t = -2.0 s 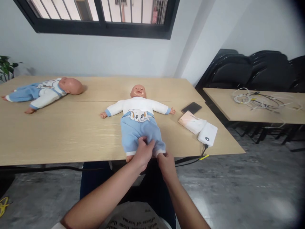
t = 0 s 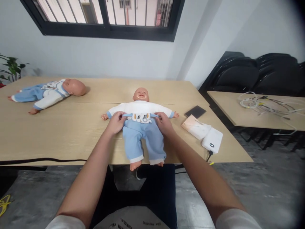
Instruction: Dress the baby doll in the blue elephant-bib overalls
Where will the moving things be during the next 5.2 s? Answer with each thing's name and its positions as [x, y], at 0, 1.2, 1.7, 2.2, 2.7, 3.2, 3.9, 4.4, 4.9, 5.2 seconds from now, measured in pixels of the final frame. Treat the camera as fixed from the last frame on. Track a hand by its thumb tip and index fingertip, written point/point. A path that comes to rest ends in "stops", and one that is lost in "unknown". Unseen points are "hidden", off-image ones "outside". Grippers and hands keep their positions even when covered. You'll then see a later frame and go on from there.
left hand: [126, 116]/[127, 115] [127, 109]/[129, 109] [124, 115]/[124, 117] [124, 121]/[123, 119] [124, 118]/[123, 114] [120, 112]/[121, 109] [121, 115]/[120, 115] [121, 118]/[120, 119] [120, 119]/[119, 119] [115, 118]/[115, 118]
right hand: [156, 116]/[154, 115] [153, 108]/[153, 109] [155, 113]/[151, 110] [154, 108]/[156, 111] [153, 114]/[157, 114] [161, 111]/[161, 111] [129, 111]/[129, 112] [118, 111]/[122, 111] [118, 114]/[117, 111] [123, 108]/[121, 107]

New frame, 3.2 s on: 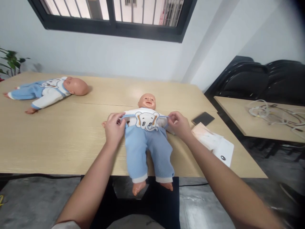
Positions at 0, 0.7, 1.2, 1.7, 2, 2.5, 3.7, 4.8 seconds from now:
left hand: [124, 118]/[125, 115] [125, 121]/[124, 120] [124, 124]/[124, 124] [124, 124]/[123, 125] [119, 125]/[119, 124] [116, 122]/[115, 122] [119, 116]/[120, 115] [130, 124]/[130, 118]
right hand: [168, 119]/[168, 118] [134, 117]/[134, 117] [122, 117]/[126, 116] [122, 118]/[120, 115] [127, 112]/[125, 111] [133, 115]/[127, 115] [127, 115]/[130, 120] [129, 112]/[132, 114]

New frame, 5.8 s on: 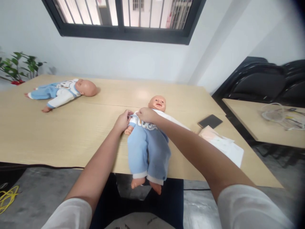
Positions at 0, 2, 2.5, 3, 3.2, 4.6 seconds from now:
left hand: [132, 118]/[132, 115] [135, 115]/[134, 112] [135, 113]/[135, 112] [136, 113]/[137, 116] [137, 113]/[136, 116] [137, 122]/[135, 114]
right hand: [138, 112]/[141, 117] [133, 113]/[134, 119] unknown

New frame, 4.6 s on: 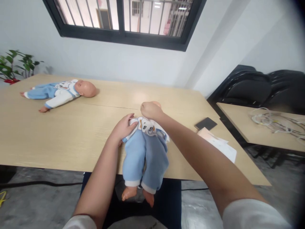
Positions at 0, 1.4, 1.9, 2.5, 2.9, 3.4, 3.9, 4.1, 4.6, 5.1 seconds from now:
baby doll in white shirt: [147, 133] [151, 134] stops
blue elephant-bib overalls: [146, 145] [151, 148] [151, 149] [151, 150] [151, 150] [154, 152] stops
left hand: [137, 123]/[135, 116] [165, 129]/[169, 129] [165, 134]/[169, 134] [165, 138]/[169, 139] [171, 136]/[171, 137] [169, 133]/[173, 133] [168, 127]/[170, 127] [166, 128]/[167, 126] [166, 131]/[167, 132] [167, 138]/[163, 134]
right hand: [141, 111]/[142, 113] [170, 129]/[175, 133] [178, 135]/[180, 140] [183, 131]/[189, 138] [181, 125]/[183, 131] [175, 124]/[174, 128] [175, 128]/[172, 133] [173, 132]/[170, 137] [173, 133]/[170, 136] [174, 138]/[171, 143]

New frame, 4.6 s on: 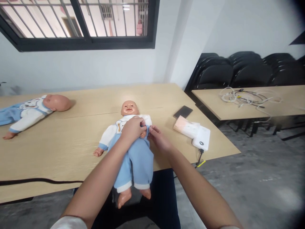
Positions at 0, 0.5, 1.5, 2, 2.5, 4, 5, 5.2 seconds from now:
baby doll in white shirt: [132, 134] [131, 134] [132, 135] [133, 137] [133, 136] [135, 138] [137, 139] [138, 139]
blue elephant-bib overalls: [133, 149] [133, 150] [135, 150] [137, 152] [136, 151] [138, 154] stops
left hand: [143, 127]/[144, 127] [146, 133]/[141, 130] [142, 138]/[139, 132] [139, 142]/[135, 138] [128, 139]/[125, 136] [140, 136]/[140, 125] [151, 124]/[154, 124] [150, 122]/[153, 122]
right hand: [148, 127]/[148, 131] [150, 131]/[150, 136] [148, 121]/[151, 128] [149, 123]/[151, 130] [149, 122]/[151, 130] [148, 139]/[145, 130] [146, 139]/[144, 130] [145, 139]/[143, 132]

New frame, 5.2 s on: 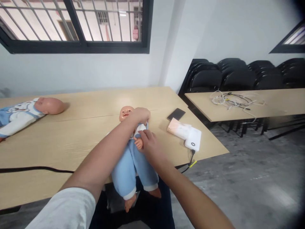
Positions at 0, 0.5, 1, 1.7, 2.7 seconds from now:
left hand: [144, 125]/[147, 124] [138, 121]/[142, 120] unknown
right hand: [139, 141]/[137, 134] [143, 144]/[142, 133] [145, 144]/[141, 132] [145, 122]/[142, 125] [147, 125]/[147, 129]

